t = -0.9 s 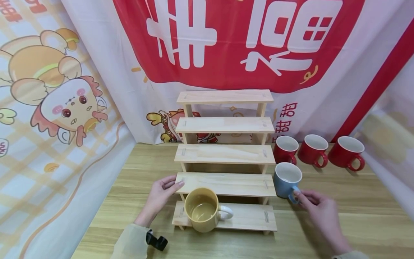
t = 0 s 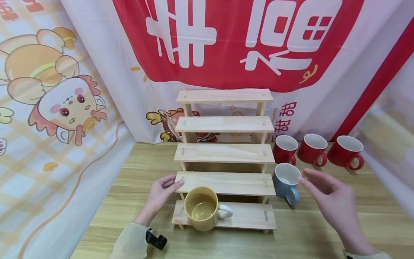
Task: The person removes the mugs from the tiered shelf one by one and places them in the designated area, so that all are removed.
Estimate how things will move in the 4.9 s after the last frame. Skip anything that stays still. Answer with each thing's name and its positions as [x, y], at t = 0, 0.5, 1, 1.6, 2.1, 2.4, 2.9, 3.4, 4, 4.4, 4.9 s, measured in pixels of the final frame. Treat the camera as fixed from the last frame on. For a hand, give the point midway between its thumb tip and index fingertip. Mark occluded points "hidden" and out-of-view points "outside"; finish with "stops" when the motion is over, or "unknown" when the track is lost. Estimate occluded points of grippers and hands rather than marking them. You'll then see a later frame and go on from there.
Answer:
yellow mug with white handle: [202, 209] [202, 209] [202, 209] [202, 209] [202, 209] [202, 209] [207, 208] [227, 201] [280, 176] [314, 161] [329, 152]
right hand: [298, 173] [254, 194] [222, 209] [216, 206] [218, 208] [219, 208] [224, 206] [246, 201] [301, 184] [334, 171] [345, 161]

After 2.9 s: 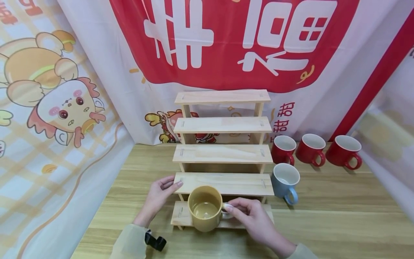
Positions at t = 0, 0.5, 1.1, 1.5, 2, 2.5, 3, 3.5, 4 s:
yellow mug with white handle: [206, 209] [226, 201] [278, 176] [312, 161] [327, 152] [319, 164] [314, 171] stops
right hand: [222, 207] [244, 201] [298, 184] [331, 171] [343, 161] [332, 169] [323, 176] [323, 179] [321, 186]

